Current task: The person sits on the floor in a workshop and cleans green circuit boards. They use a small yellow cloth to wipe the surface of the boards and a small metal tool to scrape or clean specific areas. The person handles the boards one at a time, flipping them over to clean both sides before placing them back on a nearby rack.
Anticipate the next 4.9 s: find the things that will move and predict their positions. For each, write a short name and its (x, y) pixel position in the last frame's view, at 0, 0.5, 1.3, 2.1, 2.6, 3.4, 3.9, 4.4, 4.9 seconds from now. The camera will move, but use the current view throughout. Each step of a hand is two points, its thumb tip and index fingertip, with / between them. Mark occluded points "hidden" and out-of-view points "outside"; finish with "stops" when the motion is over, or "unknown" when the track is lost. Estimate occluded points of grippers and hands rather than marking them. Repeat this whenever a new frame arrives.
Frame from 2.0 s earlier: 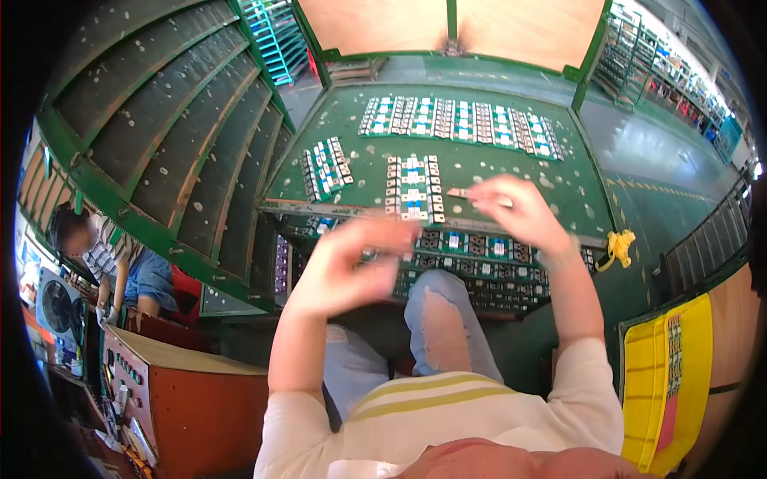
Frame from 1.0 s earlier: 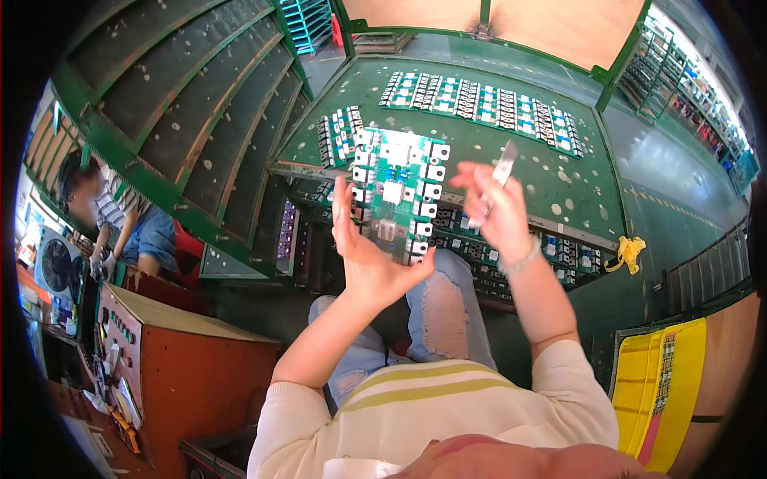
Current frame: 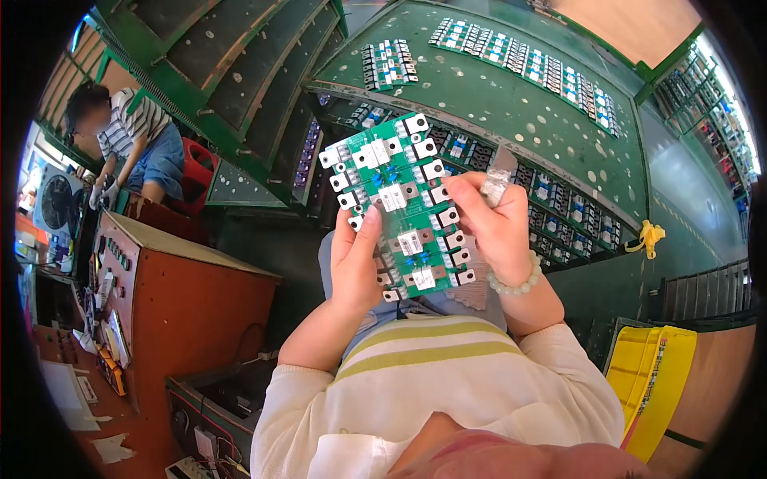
green circuit board: (399, 210) (402, 213) (360, 198) (346, 197) (367, 195) (381, 199) (363, 186) (354, 189) (386, 187)
small metal scraper blade: (496, 183) (494, 188) (460, 183) (442, 187) (468, 190) (485, 195) (465, 193) (469, 202) (426, 270)
left hand: (369, 212)/(374, 191) (369, 216)/(377, 199) (335, 205)/(344, 192) (310, 211)/(334, 186) (327, 206)/(351, 186) (321, 184)/(346, 184) (299, 182)/(317, 180) (294, 191)/(308, 200) (314, 207)/(391, 178)
right hand: (451, 186)/(441, 191) (444, 183)/(447, 200) (418, 183)/(421, 200) (413, 187)/(405, 192) (436, 188)/(429, 193) (446, 196)/(438, 198) (448, 194)/(425, 197) (441, 209)/(422, 199) (431, 240)/(414, 225)

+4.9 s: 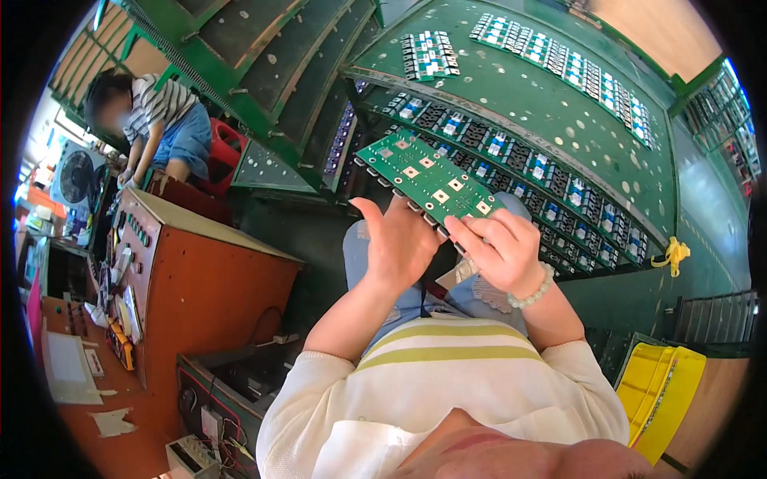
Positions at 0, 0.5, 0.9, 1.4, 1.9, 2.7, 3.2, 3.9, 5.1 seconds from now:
green circuit board: (429, 182) (405, 190) (406, 201) (401, 204) (409, 207) (408, 206) (432, 228) (422, 217) (435, 218)
small metal scraper blade: (461, 271) (512, 296) (551, 245) (565, 119) (570, 124) stops
left hand: (350, 198)/(429, 172) (410, 213)/(413, 182) (403, 225)/(406, 193) (404, 240)/(402, 201) (414, 243)/(409, 204) (414, 240)/(405, 203) (437, 251)/(440, 217) (387, 161)/(398, 178) (436, 176)/(417, 171)
right hand: (467, 239)/(452, 223) (473, 274)/(478, 256) (515, 233)/(511, 233) (560, 116)/(583, 94) (474, 213)/(469, 175) (473, 82)/(472, 21) (416, 163)/(441, 172) (397, 150)/(425, 158) (425, 129)/(434, 139)

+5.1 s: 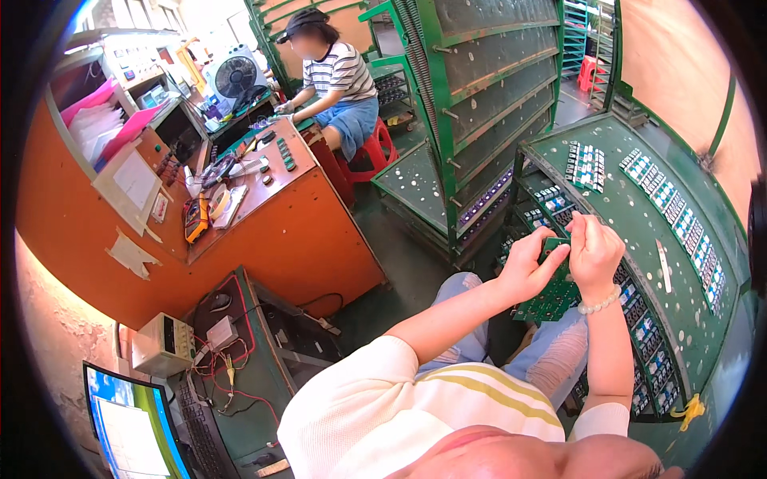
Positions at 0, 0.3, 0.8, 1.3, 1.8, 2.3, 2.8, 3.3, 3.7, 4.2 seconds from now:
green circuit board: (551, 281) (550, 284) (547, 271) (535, 249) (502, 223) (507, 229) (588, 272) (585, 311) (578, 309) (577, 307)
left hand: (566, 252)/(556, 243) (565, 251)/(555, 240) (539, 222)/(544, 227) (499, 193)/(514, 203) (441, 184)/(469, 182) (433, 198)/(461, 185) (540, 232)/(545, 202) (572, 299)/(579, 293) (563, 301)/(571, 290) (563, 301)/(572, 290)
right hand: (576, 215)/(578, 225) (573, 209)/(575, 219) (561, 202)/(561, 199) (556, 246)/(558, 220) (566, 260)/(545, 250) (536, 286)/(540, 254) (628, 264)/(618, 247) (662, 244)/(627, 252) (651, 242)/(614, 252) (639, 241)/(609, 248)

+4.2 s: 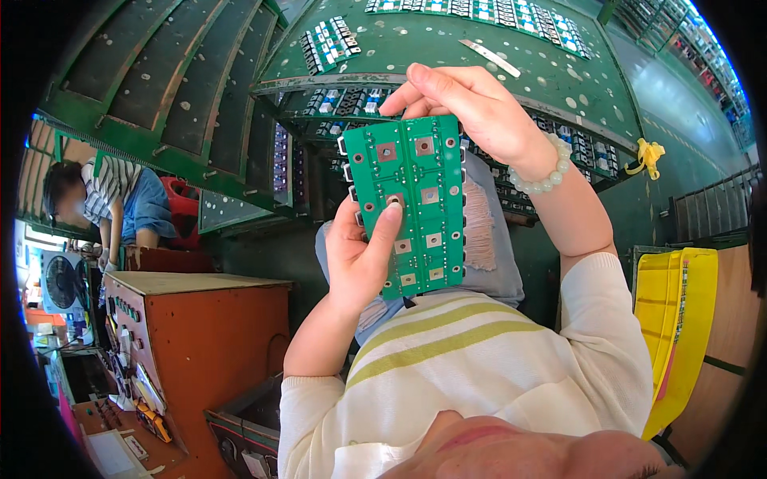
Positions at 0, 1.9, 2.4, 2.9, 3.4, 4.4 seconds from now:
green circuit board: (411, 206) (396, 208) (395, 204) (391, 194) (381, 189) (344, 172)
left hand: (392, 211)/(392, 188) (371, 188)/(382, 183) (372, 186)/(380, 181) (379, 186)/(381, 177) (318, 188)/(358, 160) (333, 237)/(336, 204)
right hand: (414, 72)/(391, 109) (339, 89)/(355, 124) (340, 89)/(357, 124) (339, 95)/(388, 111) (358, 41)/(358, 81) (390, 98)/(376, 114)

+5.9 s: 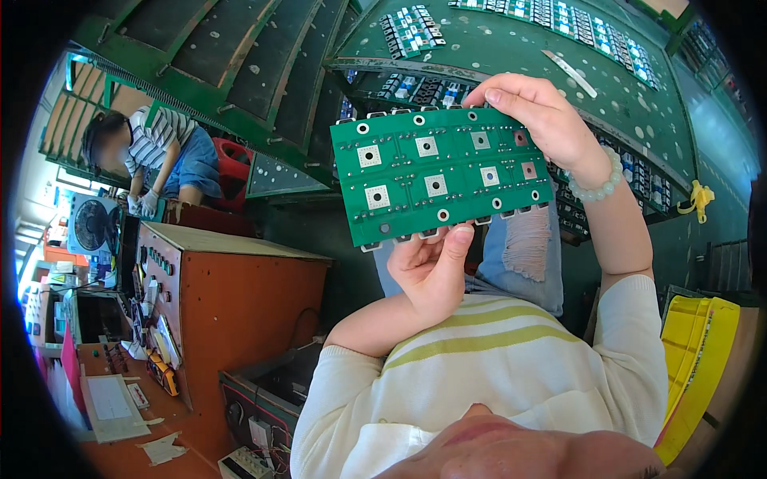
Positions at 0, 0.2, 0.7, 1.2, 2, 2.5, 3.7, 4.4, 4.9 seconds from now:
green circuit board: (443, 170) (445, 170) (449, 169) (424, 181) (443, 214) (441, 218) (401, 203) stops
small metal scraper blade: (570, 73) (570, 73) (570, 73) (570, 73) (570, 73) (570, 73) (454, 177) (415, 196) (427, 191)
left hand: (460, 234)/(447, 219) (453, 232)/(438, 213) (440, 231)/(433, 206) (407, 230)/(403, 211) (370, 214)/(401, 199) (361, 213)/(399, 197) (363, 240)/(363, 211) (362, 243)/(375, 214) (361, 235)/(380, 207)
right hand: (488, 95)/(470, 106) (487, 101)/(472, 113) (491, 101)/(473, 113) (528, 154)/(502, 143) (509, 169)/(489, 177) (507, 164)/(487, 169) (492, 161)/(468, 142) (446, 196)/(436, 183) (451, 192)/(441, 179)

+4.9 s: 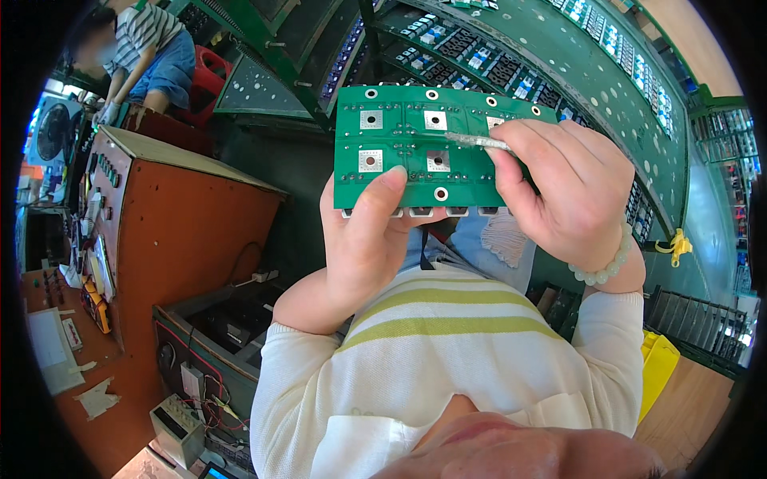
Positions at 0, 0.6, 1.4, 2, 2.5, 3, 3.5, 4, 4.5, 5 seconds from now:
green circuit board: (446, 146) (452, 153) (451, 153) (451, 150) (461, 149) (459, 151) (483, 143) (502, 172) (602, 45) (614, 63)
small metal scraper blade: (479, 140) (472, 153) (556, 139) (585, 140) (592, 144) (659, 111) (653, 134) (653, 134) hidden hidden
left hand: (383, 167)/(412, 140) (398, 180)/(411, 147) (378, 194)/(383, 139) (361, 179)/(370, 129) (370, 165)/(386, 132) (366, 167)/(383, 129) (435, 154)/(433, 123) (472, 106)/(479, 114) outside (614, 3)/(607, 15)
right hand: (504, 151)/(510, 132) (510, 166)/(515, 146) (573, 156)/(576, 135) (598, 152)/(576, 147) (603, 159)/(579, 150) (643, 123)/(648, 108) (618, 98)/(623, 66) (462, 69)/(509, 99) outside (641, 13)/(635, 34)

